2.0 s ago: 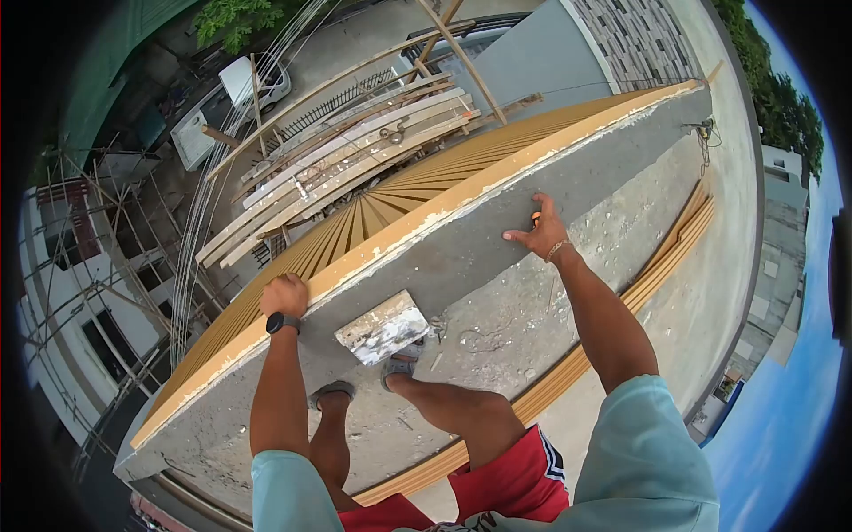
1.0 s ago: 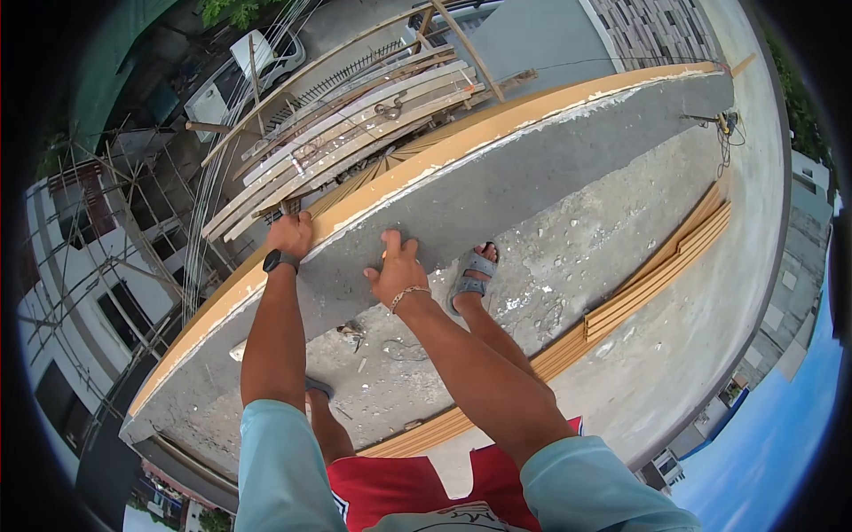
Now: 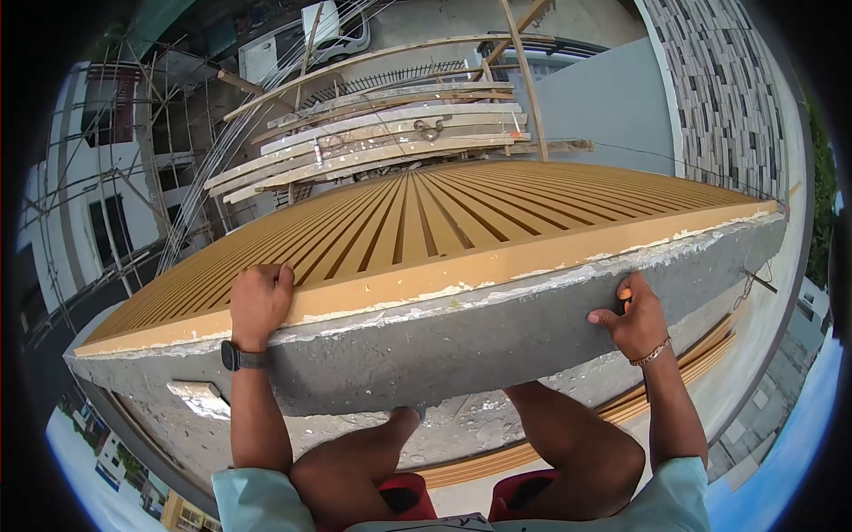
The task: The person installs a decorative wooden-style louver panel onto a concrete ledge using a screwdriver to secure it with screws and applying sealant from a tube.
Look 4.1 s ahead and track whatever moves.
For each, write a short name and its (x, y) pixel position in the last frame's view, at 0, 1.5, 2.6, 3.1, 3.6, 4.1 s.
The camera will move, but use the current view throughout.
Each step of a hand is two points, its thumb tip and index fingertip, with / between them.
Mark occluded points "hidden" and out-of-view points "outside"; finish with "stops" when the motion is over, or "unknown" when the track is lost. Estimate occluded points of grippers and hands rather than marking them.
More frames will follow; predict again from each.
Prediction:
orange and black screwdriver: (624, 298) (443, 164) (437, 164) (434, 165) stops
left hand: (287, 265)/(283, 282) (391, 257)/(368, 276) (392, 256)/(369, 276) (391, 255)/(365, 277) (401, 256)/(401, 249) (445, 247)/(433, 248)
right hand: (590, 319)/(626, 298) (421, 119)/(422, 103) (403, 117)/(415, 109) (405, 110)/(398, 103) (402, 111)/(395, 105) (402, 101)/(396, 104)

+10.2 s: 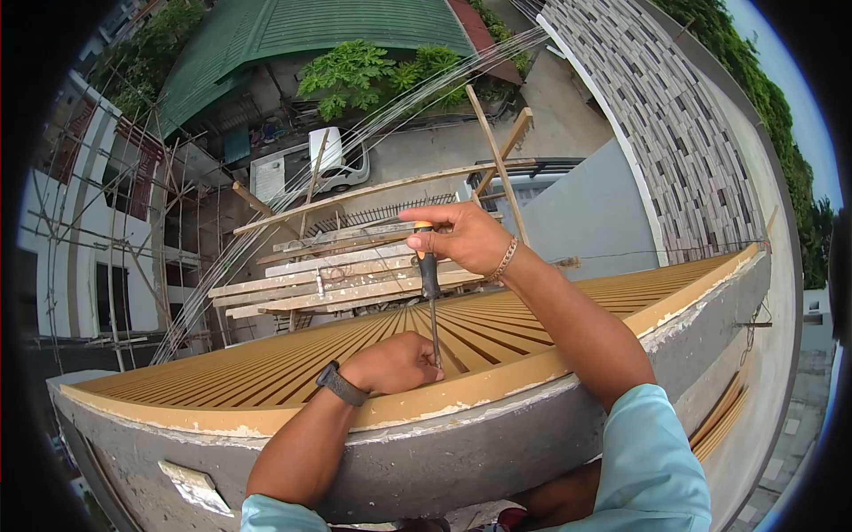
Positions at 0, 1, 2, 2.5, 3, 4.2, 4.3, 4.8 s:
orange and black screwdriver: (430, 285) (430, 284) (427, 284) (431, 282) (428, 281) (513, 345) (507, 346) (487, 357)
right hand: (415, 242)/(408, 225) (413, 230)/(399, 220) (408, 236)/(399, 219) (409, 235)/(405, 218) (410, 231)/(401, 215) (508, 393)/(503, 361) (503, 394)/(503, 364) (489, 404)/(501, 368)

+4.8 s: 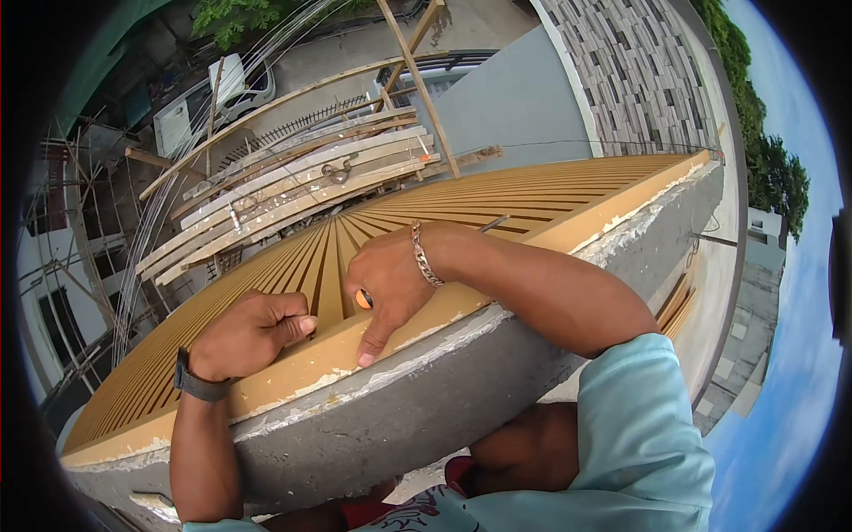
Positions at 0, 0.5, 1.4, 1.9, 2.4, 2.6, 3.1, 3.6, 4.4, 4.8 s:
orange and black screwdriver: (366, 298) (358, 303) (480, 227) (360, 304) (364, 301) (364, 301) (363, 301) (363, 300) (361, 299) (367, 274)
small dark screw: (310, 335) (308, 334) (303, 336) (309, 335) (284, 312) (270, 312) (253, 313) hidden hidden hidden
left hand: (317, 326)/(296, 335) (304, 323)/(298, 329) (306, 313)/(280, 330) (309, 319)/(292, 331) (284, 283)/(266, 309) (276, 279)/(256, 299) (247, 282)/(250, 305) (253, 305)/(263, 309) (328, 310)/(318, 323) (330, 305)/(318, 326)
right hand: (374, 367)/(392, 306) (379, 369)/(397, 307) (380, 371)/(397, 314) (373, 370)/(388, 309) (369, 371)/(396, 304) (369, 370)/(398, 304) (369, 374)/(398, 307) (369, 372)/(396, 304) (372, 373)/(390, 301) (378, 344)/(386, 282)

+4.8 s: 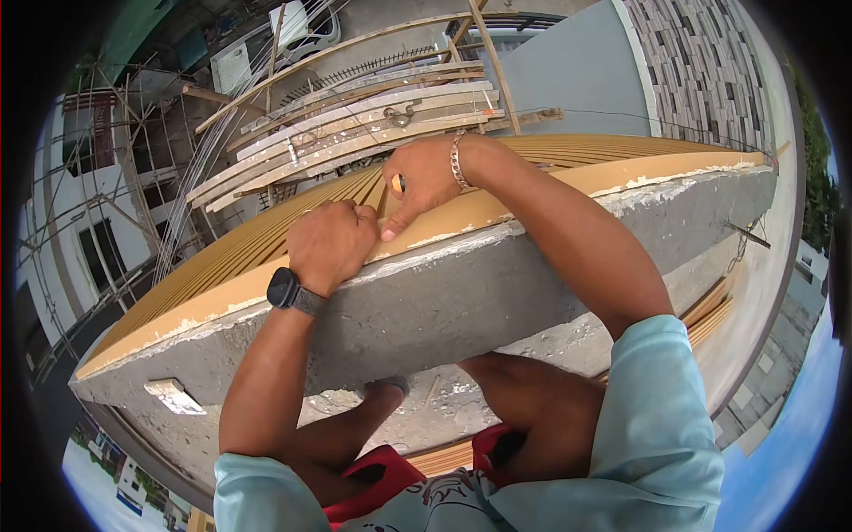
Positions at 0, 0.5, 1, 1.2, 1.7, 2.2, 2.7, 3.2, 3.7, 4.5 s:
orange and black screwdriver: (399, 184) (664, 200) (658, 182) (657, 179) (652, 186) (780, 181) (743, 163) (763, 190) (764, 190) (765, 160)
left hand: (364, 206)/(352, 227) (354, 206)/(344, 219) (377, 193)/(364, 210) (486, 162)/(456, 182) (501, 162)/(480, 175) (533, 157)/(512, 167) (540, 155)/(521, 170) (530, 158)/(511, 169) (599, 151)/(585, 160) (621, 149)/(603, 160)
right hand: (398, 242)/(417, 196) (641, 229)/(647, 167) (639, 214)/(646, 153) (639, 216)/(646, 155) (653, 208)/(650, 163) (772, 172)/(766, 159) (737, 158)/(735, 143) (735, 160)/(738, 167) (735, 164)/(739, 170) (764, 161)/(762, 160)

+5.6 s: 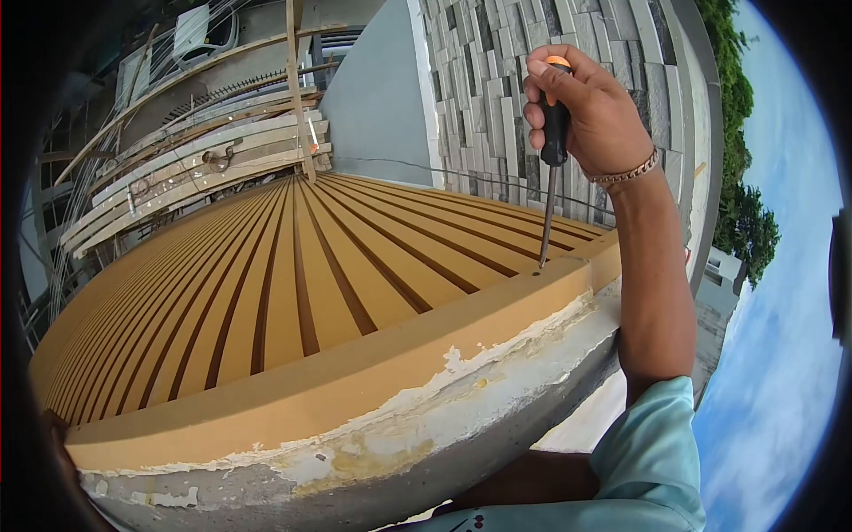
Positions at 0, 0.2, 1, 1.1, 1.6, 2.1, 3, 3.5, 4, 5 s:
orange and black screwdriver: (554, 153) (548, 156) (549, 163) (549, 163) (561, 166) (576, 165) (569, 162) (574, 162) (571, 161) (544, 233)
right hand: (536, 70)/(526, 73) (530, 69)/(522, 72) (514, 98)/(529, 77) (519, 97)/(528, 65) (552, 76)/(545, 83) (604, 80)/(567, 55) (589, 79)/(565, 47) (582, 76)/(566, 63) (570, 66)/(559, 64) (551, 273)/(546, 268)

